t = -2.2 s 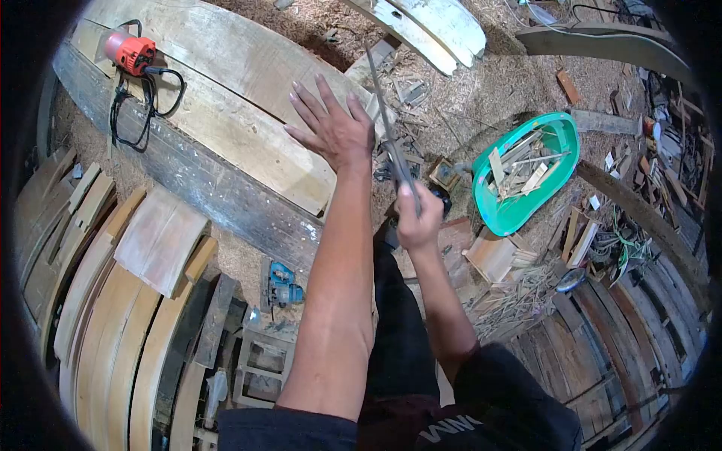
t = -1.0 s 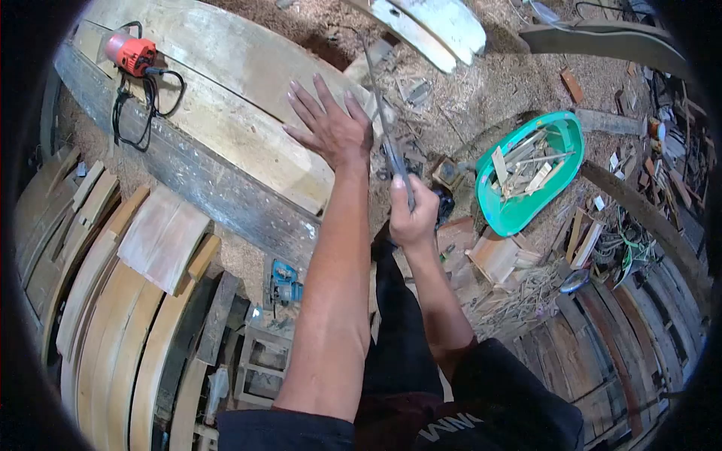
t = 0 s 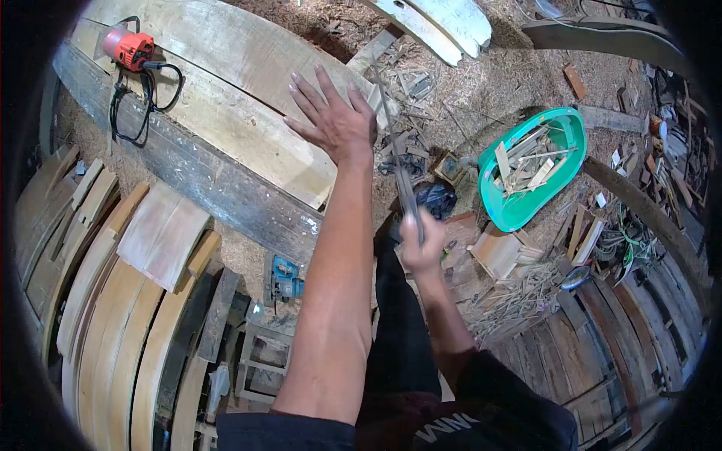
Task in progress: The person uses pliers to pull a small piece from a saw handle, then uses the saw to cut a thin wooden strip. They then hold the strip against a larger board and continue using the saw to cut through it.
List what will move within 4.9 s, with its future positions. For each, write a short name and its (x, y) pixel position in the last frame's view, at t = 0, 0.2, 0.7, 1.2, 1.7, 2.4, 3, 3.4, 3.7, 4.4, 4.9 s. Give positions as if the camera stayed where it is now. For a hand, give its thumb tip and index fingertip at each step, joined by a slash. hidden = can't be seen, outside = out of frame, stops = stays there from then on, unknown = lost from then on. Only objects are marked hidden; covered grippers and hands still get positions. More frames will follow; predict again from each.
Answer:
hand saw with gray wooden handle: (398, 165) (393, 132) (395, 143) (397, 148) (392, 131) (405, 169) (401, 171) (406, 173) (402, 174) (394, 155) (402, 171)
right hand: (406, 215)/(404, 222) (401, 174)/(401, 184) (407, 206)/(404, 213) (407, 202)/(406, 209) (402, 176)/(402, 187) (416, 220)/(413, 230) (407, 220)/(405, 225) (409, 221)/(409, 232) (401, 226)/(405, 228) (396, 197)/(398, 204) (402, 214)/(402, 215)

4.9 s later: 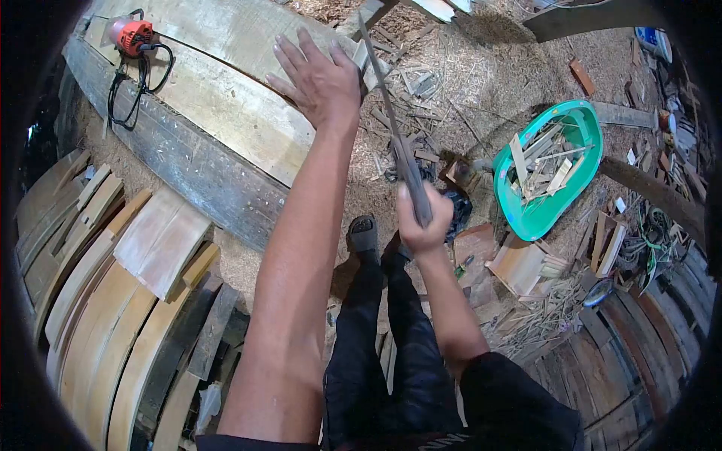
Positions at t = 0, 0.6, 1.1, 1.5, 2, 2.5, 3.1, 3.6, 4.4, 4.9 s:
hand saw with gray wooden handle: (397, 135) (400, 141) (384, 84) (385, 84) (397, 92) (387, 130) (394, 140) (385, 92) (411, 90) (394, 136)
right hand: (401, 190)/(402, 193) (404, 195)/(405, 199) (390, 139)/(394, 150) (388, 136)/(393, 146) (396, 147)/(404, 167) (387, 188)/(396, 203) (389, 194)/(391, 196) (382, 148)/(388, 157) (405, 147)/(410, 164) (390, 189)/(402, 203)

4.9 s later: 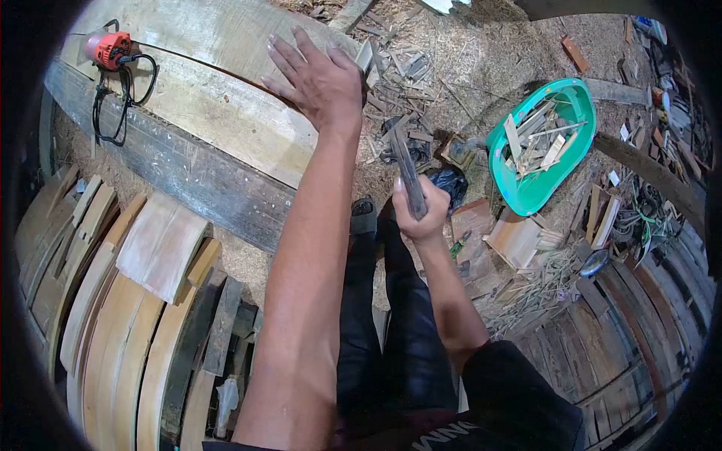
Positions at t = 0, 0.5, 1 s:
hand saw with gray wooden handle: (396, 133) (392, 148) (395, 121)
right hand: (395, 186)/(407, 198) (394, 202)/(399, 205) (396, 175)/(403, 182)

